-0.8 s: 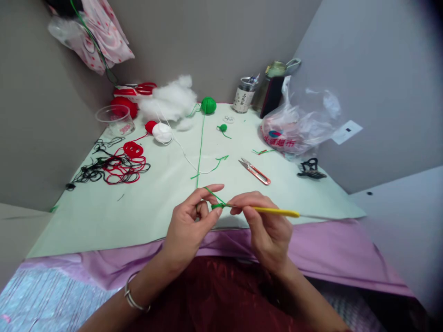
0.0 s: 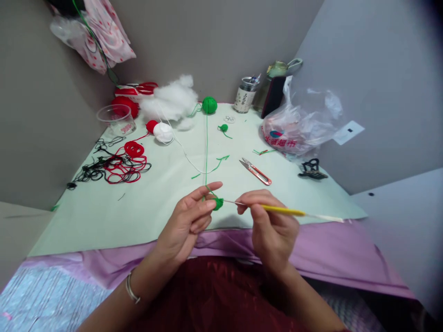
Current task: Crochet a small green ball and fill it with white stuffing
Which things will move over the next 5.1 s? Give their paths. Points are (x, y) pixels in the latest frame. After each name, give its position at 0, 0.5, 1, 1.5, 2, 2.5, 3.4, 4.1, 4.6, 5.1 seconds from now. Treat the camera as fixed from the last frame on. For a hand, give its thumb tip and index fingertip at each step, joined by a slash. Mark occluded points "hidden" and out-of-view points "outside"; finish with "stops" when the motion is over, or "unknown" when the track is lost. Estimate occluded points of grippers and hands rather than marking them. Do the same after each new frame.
yellow-handled crochet hook: (280, 210) (268, 223) (268, 193) (275, 237) (264, 238) (248, 240) (273, 216) (268, 210) (267, 204) (276, 206)
left hand: (222, 202)/(223, 185) (226, 203)/(229, 189) (226, 204)/(227, 189) (223, 205)/(215, 182) (227, 204)/(226, 185) (228, 202)/(225, 183) (223, 206)/(222, 188) (231, 207)/(228, 185) (227, 204)/(225, 188) (225, 206)/(225, 189)
right hand: (249, 204)/(239, 202) (236, 208)/(227, 202) (247, 193)/(238, 198) (240, 219)/(229, 216) (236, 214)/(226, 208) (228, 213)/(219, 205) (239, 211)/(230, 209) (239, 204)/(231, 203) (242, 201)/(232, 202) (244, 203)/(233, 204)

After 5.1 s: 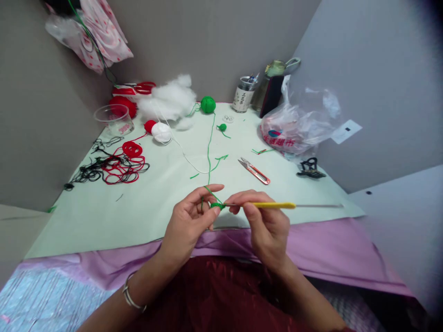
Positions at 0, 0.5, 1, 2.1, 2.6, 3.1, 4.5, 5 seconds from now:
yellow-handled crochet hook: (274, 206) (268, 203) (275, 201) (278, 206) (279, 210) (269, 193) (264, 203) (270, 207)

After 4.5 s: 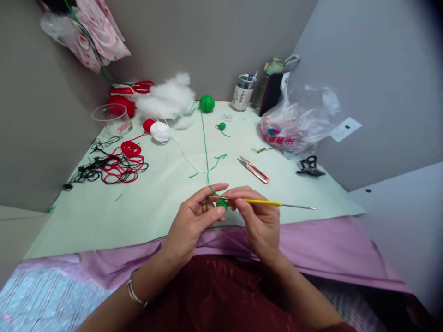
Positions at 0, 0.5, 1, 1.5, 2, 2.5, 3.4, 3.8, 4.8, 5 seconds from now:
yellow-handled crochet hook: (263, 202) (269, 206) (274, 201) (278, 198) (245, 241) (266, 191) (272, 218) (280, 209) (266, 190) (274, 198)
left hand: (227, 205)/(227, 186) (221, 208)/(223, 191) (221, 203)/(222, 184) (221, 204)/(223, 188) (224, 200)/(221, 181) (224, 203)/(224, 185) (220, 206)/(220, 192) (220, 200)/(222, 183) (223, 204)/(225, 189) (222, 207)/(224, 190)
right hand: (237, 197)/(228, 199) (239, 205)/(228, 208) (245, 201)/(235, 202) (252, 196)/(243, 199) (226, 210)/(215, 204) (241, 191)/(232, 194) (238, 211)/(227, 211) (248, 203)/(236, 203) (248, 191)/(239, 197) (245, 198)/(233, 202)

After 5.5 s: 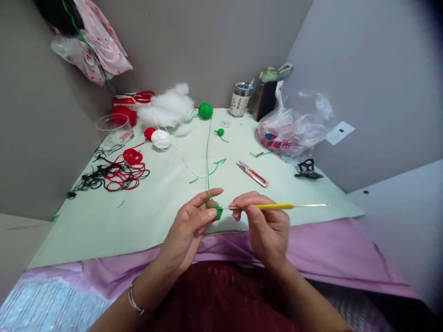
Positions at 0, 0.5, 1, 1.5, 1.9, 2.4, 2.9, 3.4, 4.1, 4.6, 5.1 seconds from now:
yellow-handled crochet hook: (273, 207) (272, 213) (265, 193) (257, 254) (271, 213) (268, 233) (240, 242) (265, 200) (271, 192) (243, 254) (250, 243)
small green crochet piece: (218, 212) (218, 209) (221, 211) (215, 209) (216, 213) (219, 212) (213, 205) (220, 212) (216, 212) stops
left hand: (220, 208)/(222, 191) (220, 205)/(227, 194) (224, 209)/(223, 190) (221, 211)/(215, 192) (221, 214)/(221, 199) (222, 206)/(226, 191) (221, 197)/(216, 180) (224, 207)/(224, 185) (221, 209)/(218, 186) (218, 206)/(215, 183) (224, 204)/(219, 181)
right hand: (245, 205)/(235, 207) (242, 205)/(233, 203) (246, 196)/(236, 201) (230, 225)/(218, 220) (241, 213)/(230, 215) (241, 215)/(227, 211) (223, 213)/(211, 203) (234, 196)/(224, 201) (247, 193)/(234, 202) (223, 220)/(210, 215) (223, 216)/(213, 207)

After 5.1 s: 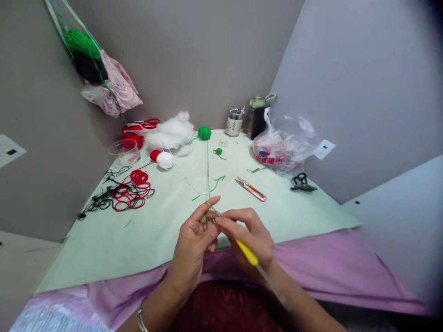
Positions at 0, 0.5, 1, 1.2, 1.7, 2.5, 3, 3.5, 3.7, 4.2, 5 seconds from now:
yellow-handled crochet hook: (248, 253) (257, 204) (244, 182) (242, 185) (260, 201) (289, 219) (284, 192) (281, 190) (279, 186) (285, 199) (267, 219)
small green crochet piece: (217, 223) (219, 218) (213, 209) (210, 211) (212, 229) (235, 197) (240, 197) (240, 199) (241, 200) (233, 201) (236, 202)
left hand: (224, 219)/(219, 198) (221, 216)/(221, 198) (217, 210)/(218, 197) (212, 209)/(215, 199) (216, 223)/(213, 202) (244, 198)/(236, 183) (249, 195)/(242, 178) (244, 194)/(242, 182) (246, 197)/(244, 185) (239, 199)/(237, 187) (240, 192)/(238, 182)
right hand: (224, 230)/(215, 221) (234, 204)/(225, 207) (234, 187)/(225, 197) (231, 190)/(222, 197) (239, 198)/(231, 210) (254, 205)/(244, 203) (256, 191)/(249, 193) (258, 190)/(249, 192) (258, 187)/(249, 190) (255, 198)/(246, 199) (244, 202)/(236, 195)

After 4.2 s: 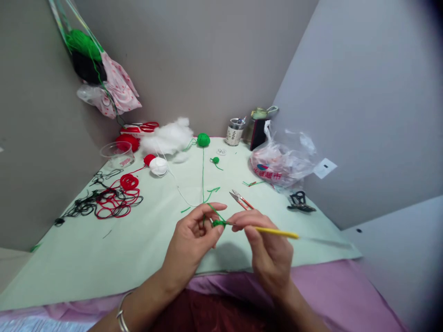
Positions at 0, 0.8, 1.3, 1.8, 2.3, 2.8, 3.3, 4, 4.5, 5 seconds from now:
yellow-handled crochet hook: (277, 232) (254, 253) (267, 211) (277, 234) (277, 230) (258, 264) (254, 255) (265, 212) (274, 226) (276, 224)
right hand: (244, 225)/(233, 226) (232, 227)/(222, 220) (249, 211)/(238, 216) (246, 226)/(235, 226) (248, 224)/(237, 227) (234, 233)/(222, 227) (227, 231)/(219, 222) (249, 211)/(238, 217) (247, 222)/(234, 224) (250, 220)/(239, 222)

